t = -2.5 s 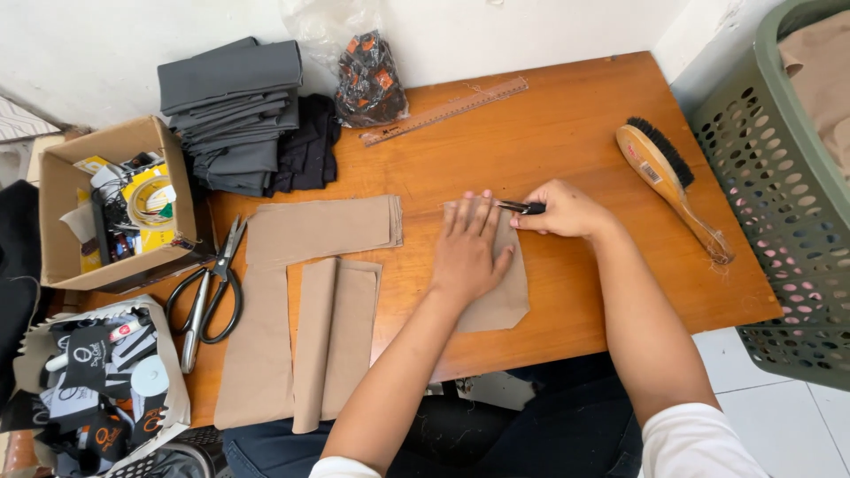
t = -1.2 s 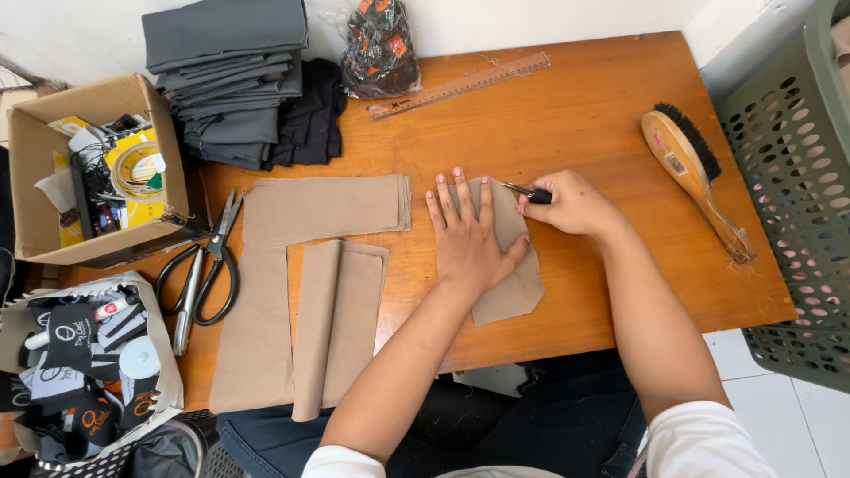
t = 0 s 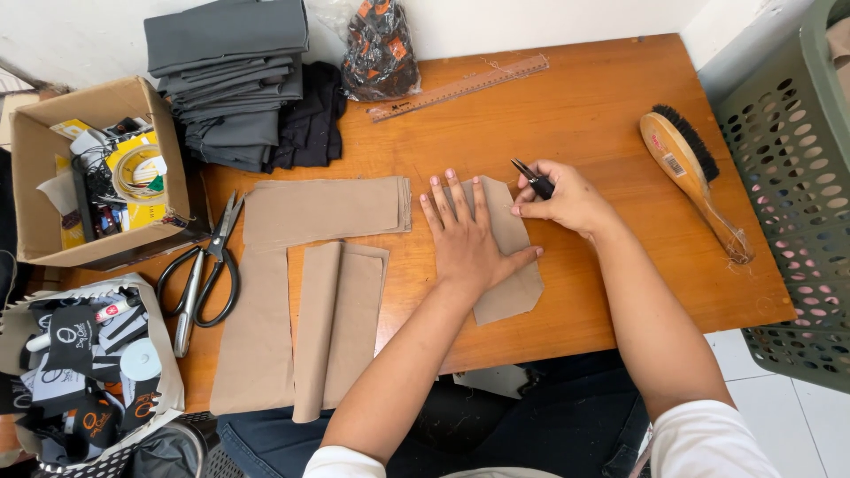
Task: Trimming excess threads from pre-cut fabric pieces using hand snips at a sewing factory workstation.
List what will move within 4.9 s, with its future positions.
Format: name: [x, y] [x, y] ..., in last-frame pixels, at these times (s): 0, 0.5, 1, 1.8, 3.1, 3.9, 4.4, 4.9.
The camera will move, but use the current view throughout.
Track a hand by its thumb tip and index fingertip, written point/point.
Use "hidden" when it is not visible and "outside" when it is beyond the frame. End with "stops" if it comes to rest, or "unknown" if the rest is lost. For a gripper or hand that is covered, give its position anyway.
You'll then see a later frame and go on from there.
black thread snips: [534, 179] [545, 168] [536, 180] [538, 179] [566, 171] [533, 203] [548, 186] [538, 189]
left hand: [545, 253]/[475, 180] [544, 253]/[474, 179] [541, 255]/[474, 180] [543, 259]/[474, 180] [544, 260]/[475, 180] [545, 266]/[476, 180] [548, 277]/[478, 180] [526, 279]/[493, 197]
right hand: [516, 213]/[518, 186] [522, 196]/[530, 175] [519, 214]/[523, 187] [523, 198]/[526, 189] [534, 202]/[550, 175] [510, 229]/[532, 218] [517, 209]/[544, 203] [516, 208]/[534, 205]

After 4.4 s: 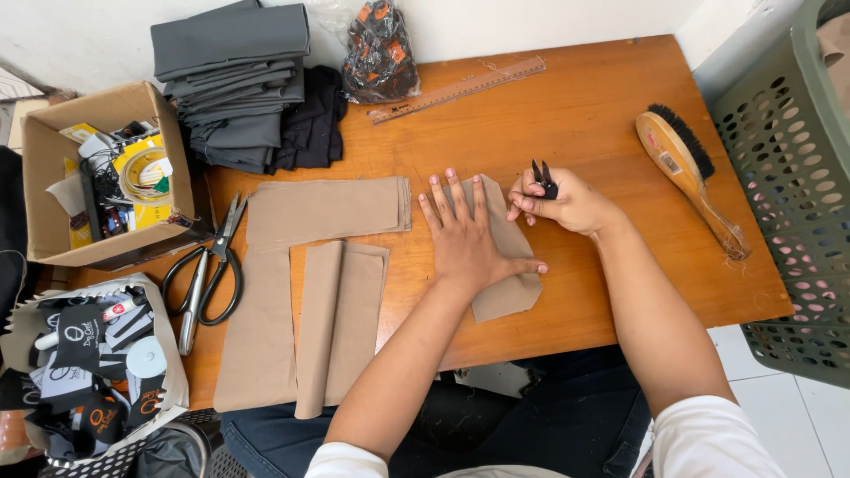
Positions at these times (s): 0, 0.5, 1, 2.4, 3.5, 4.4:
black thread snips: [545, 183] [535, 187] [538, 189] [625, 136] [553, 162] [565, 158]
tan fabric piece with clipped corners: [497, 250] [495, 248] [493, 250] [489, 257] [498, 226] [496, 223]
left hand: [546, 273]/[476, 179] [524, 275]/[490, 195] [540, 345]/[517, 277] [523, 332]/[518, 302] [497, 209]/[478, 185] [501, 208]/[480, 184]
right hand: [515, 206]/[541, 201] [514, 206]/[531, 203] [536, 207]/[539, 204] [594, 134]/[607, 146] [512, 189]/[550, 182] [525, 165]/[559, 171]

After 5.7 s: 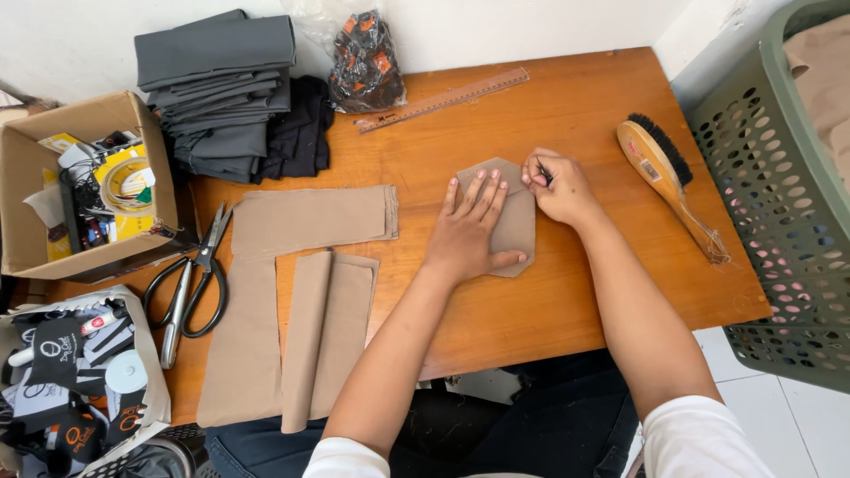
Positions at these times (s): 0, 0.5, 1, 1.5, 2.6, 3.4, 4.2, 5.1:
black thread snips: [545, 173] [580, 152] [604, 150] [614, 144] [614, 147] [543, 178] [567, 167] [566, 165]
tan fabric piece with clipped corners: [499, 218] [506, 216] [515, 187] [525, 171] [463, 168] [504, 230] [472, 204] [500, 199]
left hand: [525, 257]/[504, 186] [525, 280]/[508, 189] [541, 265]/[523, 237] [492, 200]/[480, 204] [432, 178]/[440, 191] [490, 224]/[487, 199] [418, 194]/[425, 172] [457, 214]/[445, 177]
right hand: [523, 181]/[547, 186] [552, 157]/[575, 172] [573, 143]/[603, 158] [573, 141]/[606, 160] [576, 139]/[609, 162] [514, 199]/[550, 190] [537, 169]/[564, 181] [542, 185]/[572, 183]

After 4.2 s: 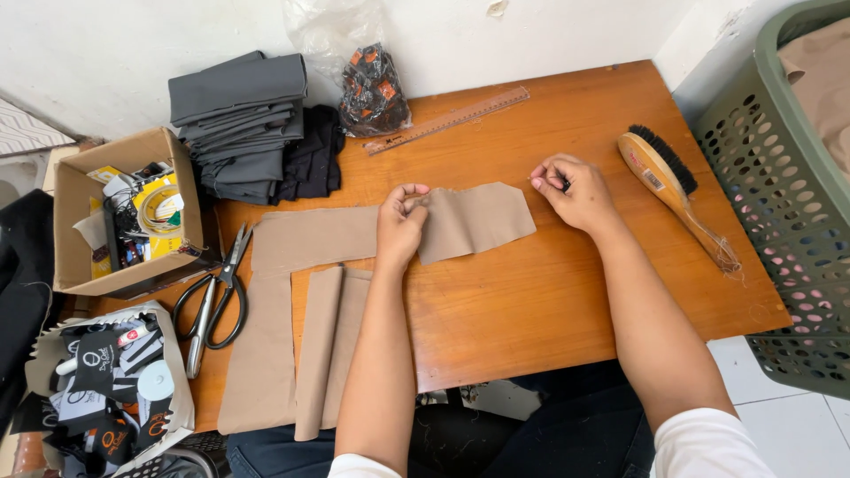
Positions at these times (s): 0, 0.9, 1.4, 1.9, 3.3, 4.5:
black thread snips: [563, 182] [564, 180] [570, 178] [543, 185] [589, 168] [597, 165]
tan fabric piece with clipped corners: [474, 220] [501, 214] [503, 214] [497, 216] [504, 204] [504, 204]
left hand: [422, 212]/[428, 191] [459, 230]/[446, 195] [426, 207]/[428, 208] [450, 214]/[442, 202] [443, 202]/[433, 177] [448, 199]/[433, 186]
right hand: [534, 185]/[561, 195] [542, 200]/[571, 198] [543, 200]/[577, 193] [526, 191]/[544, 192] [547, 176]/[585, 185] [551, 164]/[590, 184]

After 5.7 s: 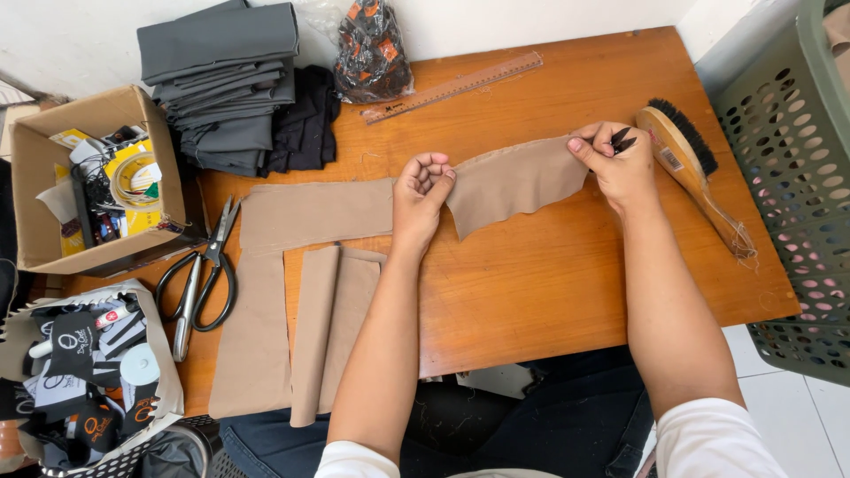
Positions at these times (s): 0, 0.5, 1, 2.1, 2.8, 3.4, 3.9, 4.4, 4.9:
black thread snips: [619, 142] [615, 145] [615, 141] [618, 143] [619, 142] [617, 142] [616, 142] [618, 151] [588, 364]
tan fabric piece with clipped corners: [514, 182] [513, 185] [515, 187] [498, 180] [497, 181] [497, 182] [496, 182] [519, 182] [483, 313]
left hand: [451, 174]/[444, 159] [448, 172]/[454, 158] [452, 180]/[440, 152] [429, 190]/[420, 138] [426, 192]/[418, 143] [427, 192]/[419, 146] [426, 192]/[419, 147] [440, 207]/[448, 158] [459, 392]/[496, 356]
right hand: [567, 141]/[611, 163] [564, 144]/[607, 164] [560, 151]/[608, 160] [571, 156]/[616, 156] [571, 159]/[616, 156] [572, 157]/[614, 155] [571, 157]/[613, 156] [579, 158]/[615, 167] [582, 338]/[591, 364]

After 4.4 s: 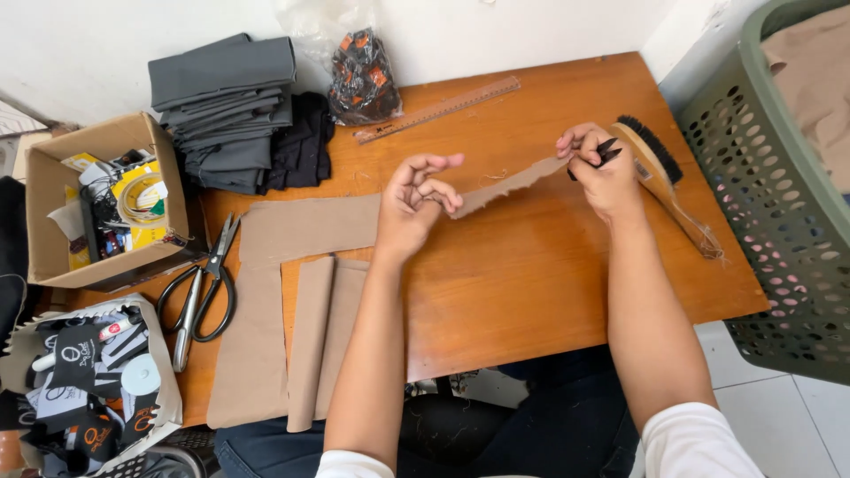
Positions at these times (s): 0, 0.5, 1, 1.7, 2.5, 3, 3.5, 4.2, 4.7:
black thread snips: [602, 154] [579, 356] [510, 411] [526, 407] [522, 423] stops
tan fabric piece with clipped corners: [510, 185] [477, 308] [448, 306] [458, 315] [471, 328] [473, 329] [477, 337] [480, 342] [481, 343]
left hand: [435, 208]/[441, 161] [454, 381]/[489, 346] [454, 372]/[444, 331] [441, 400]/[451, 387] [510, 390]/[506, 376] [511, 389]/[510, 385] [523, 402]/[523, 407] [524, 406]/[524, 418] [526, 409]/[525, 420]
right hand: [566, 161]/[599, 169] [572, 331]/[581, 356] [503, 405]/[526, 431] [508, 384]/[514, 395] [533, 402]/[502, 416] [535, 404]/[511, 420] [533, 400]/[513, 425] stops

